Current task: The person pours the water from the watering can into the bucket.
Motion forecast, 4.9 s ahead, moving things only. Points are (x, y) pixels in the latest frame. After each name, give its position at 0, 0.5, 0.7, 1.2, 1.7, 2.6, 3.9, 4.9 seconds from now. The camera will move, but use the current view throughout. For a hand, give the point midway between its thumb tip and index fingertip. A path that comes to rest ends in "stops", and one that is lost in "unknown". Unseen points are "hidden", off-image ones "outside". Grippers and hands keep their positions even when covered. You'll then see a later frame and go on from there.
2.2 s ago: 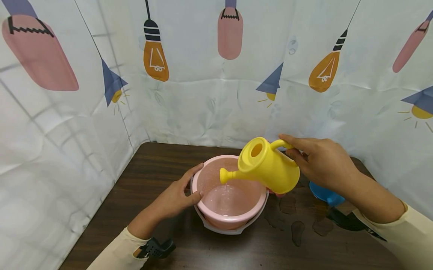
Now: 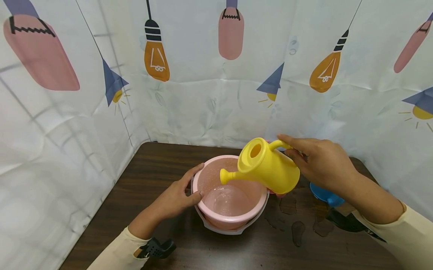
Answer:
yellow watering can: (269, 167) (268, 168) (268, 168) (266, 167) (265, 168) (259, 170) (253, 173) (254, 173)
right hand: (279, 147) (277, 146) (276, 146) (272, 145) (267, 145) (255, 146) (242, 148) (246, 147)

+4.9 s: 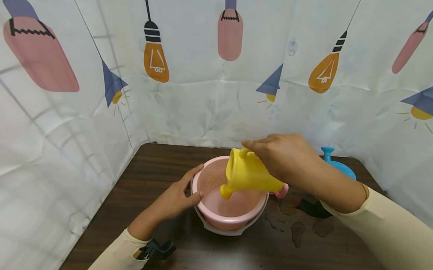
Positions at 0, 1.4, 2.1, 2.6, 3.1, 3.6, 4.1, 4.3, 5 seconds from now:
yellow watering can: (253, 173) (287, 177) (314, 170) (319, 167) (312, 170) (308, 173) (306, 176) stops
right hand: (246, 148) (314, 175) (338, 182) (338, 183) (325, 185) (317, 188) (312, 192) (311, 193) (309, 196)

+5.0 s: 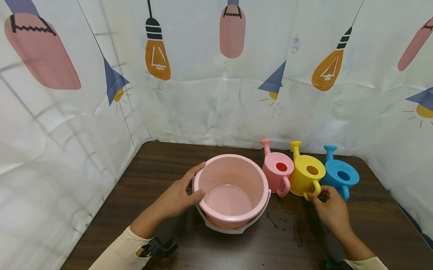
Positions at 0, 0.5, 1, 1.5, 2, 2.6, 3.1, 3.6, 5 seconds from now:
blue watering can: (338, 179) (338, 179) (338, 179) (338, 179) (338, 179) (337, 180) (337, 179) (340, 180) (357, 168)
right hand: (311, 195) (317, 192) (332, 192) (346, 194) (347, 196) (343, 198) (349, 198) (358, 197) (398, 180)

